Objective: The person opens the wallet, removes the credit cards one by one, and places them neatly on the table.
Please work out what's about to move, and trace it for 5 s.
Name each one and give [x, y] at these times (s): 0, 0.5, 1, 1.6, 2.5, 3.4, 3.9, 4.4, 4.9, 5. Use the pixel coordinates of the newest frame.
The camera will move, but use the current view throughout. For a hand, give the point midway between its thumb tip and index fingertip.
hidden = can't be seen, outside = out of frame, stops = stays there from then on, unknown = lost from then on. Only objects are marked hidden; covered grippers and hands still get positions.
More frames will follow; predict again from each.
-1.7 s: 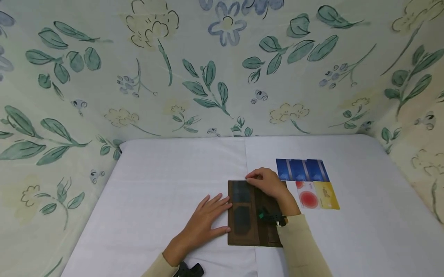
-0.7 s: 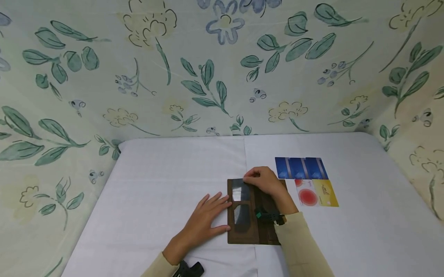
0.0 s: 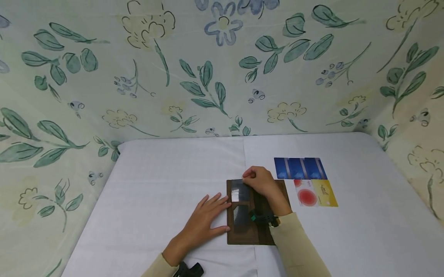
glossy black card: [240, 189] [240, 187] [240, 186] [241, 185] [241, 184] [240, 182] [241, 181] [241, 179] [242, 177] [242, 176]

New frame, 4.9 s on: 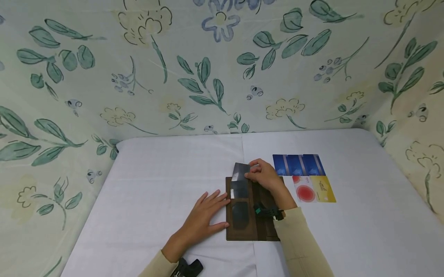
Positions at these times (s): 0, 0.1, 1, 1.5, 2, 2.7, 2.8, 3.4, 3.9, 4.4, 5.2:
glossy black card: [241, 174] [241, 173] [247, 164] [266, 164] [268, 163] [264, 164] stops
right hand: [251, 170] [251, 172] [259, 163] [276, 159] [280, 159] [278, 160] [278, 160] [277, 160] [259, 164] [250, 174] [250, 180]

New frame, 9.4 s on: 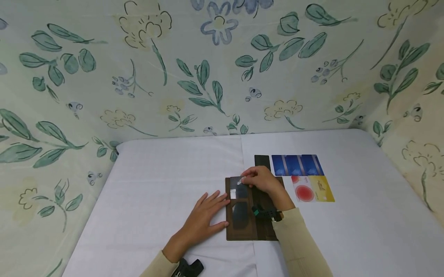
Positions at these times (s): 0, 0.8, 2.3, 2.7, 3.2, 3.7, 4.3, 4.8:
glossy black card: [239, 187] [239, 185] [239, 180] [239, 178] [240, 176] [239, 176] [239, 173] [240, 167]

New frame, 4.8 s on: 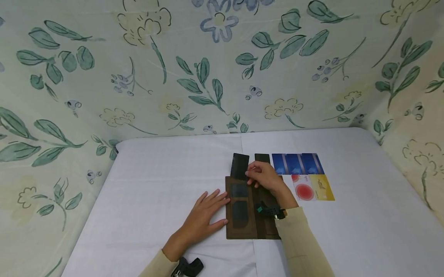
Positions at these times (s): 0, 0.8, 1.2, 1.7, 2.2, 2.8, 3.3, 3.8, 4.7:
glossy black card: [240, 166] [248, 159] [247, 161] stops
right hand: [250, 172] [259, 164] [258, 164] [258, 165] [258, 165] [253, 171] [250, 182] [248, 187] [248, 186]

